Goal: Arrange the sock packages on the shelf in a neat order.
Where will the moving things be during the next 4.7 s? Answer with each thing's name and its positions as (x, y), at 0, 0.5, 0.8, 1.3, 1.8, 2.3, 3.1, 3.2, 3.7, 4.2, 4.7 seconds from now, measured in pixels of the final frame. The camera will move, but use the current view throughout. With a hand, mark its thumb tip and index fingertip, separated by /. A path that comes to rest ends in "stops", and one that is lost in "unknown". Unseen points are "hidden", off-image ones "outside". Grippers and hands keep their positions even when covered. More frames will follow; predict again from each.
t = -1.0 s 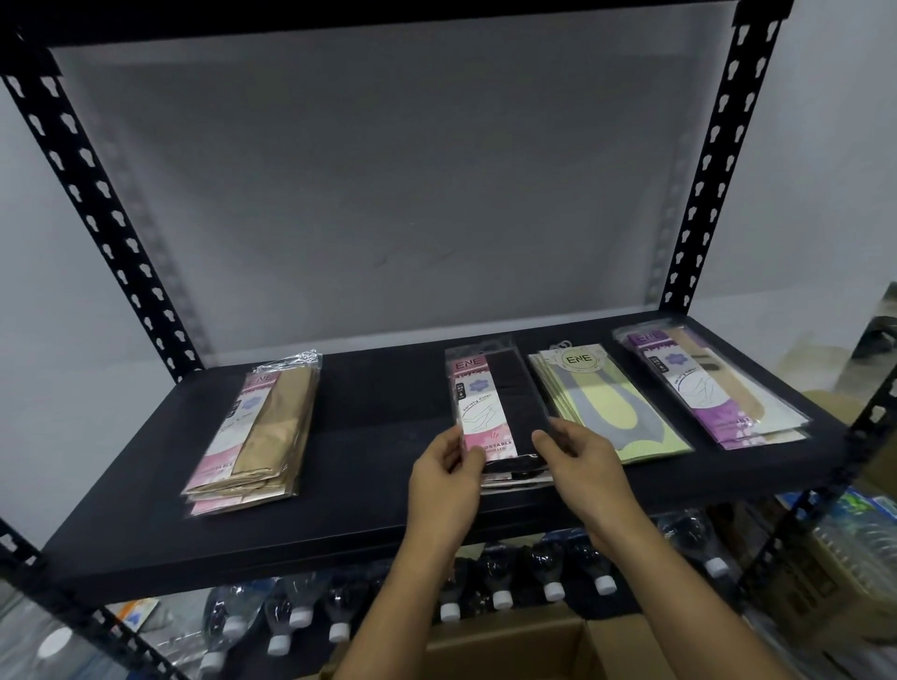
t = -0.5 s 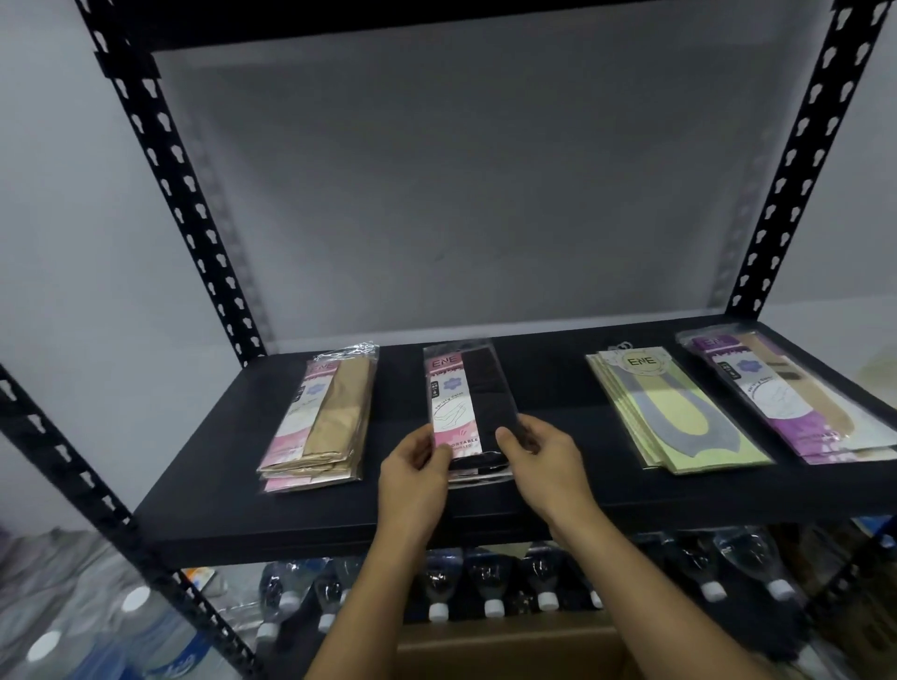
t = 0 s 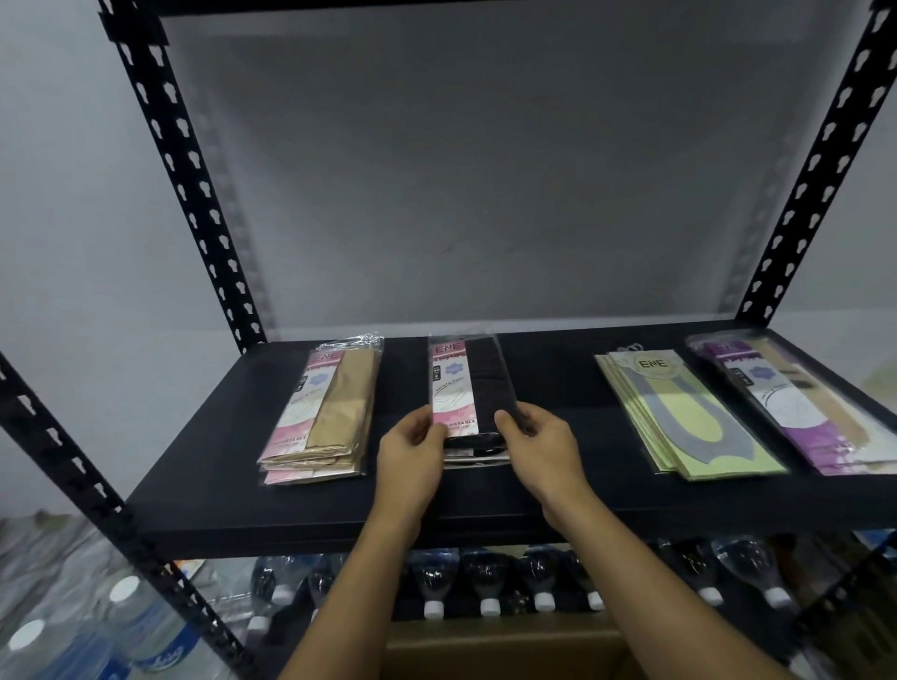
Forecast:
stack of yellow-green packages of grey liner socks: (684, 411) (684, 411) (680, 412) (674, 411) (669, 409) (643, 402) (594, 390) stops
left hand: (443, 422)/(448, 403) (559, 404)/(548, 371) (686, 446)/(643, 409) (698, 448)/(657, 415) (681, 451)/(646, 412) (648, 443)/(624, 405) (590, 429)/(589, 395) (595, 422)/(588, 391) (765, 421)/(724, 380) (881, 459)/(830, 420) (832, 445)/(801, 413)
right hand: (501, 410)/(498, 404) (616, 403)/(623, 390) (744, 429)/(760, 409) (743, 434)/(744, 419) (734, 433)/(739, 418) (702, 425)/(706, 410) (639, 408)/(642, 399) (645, 403)/(655, 391) (826, 401)/(836, 386) (887, 428)/outside (885, 431)/(890, 419)

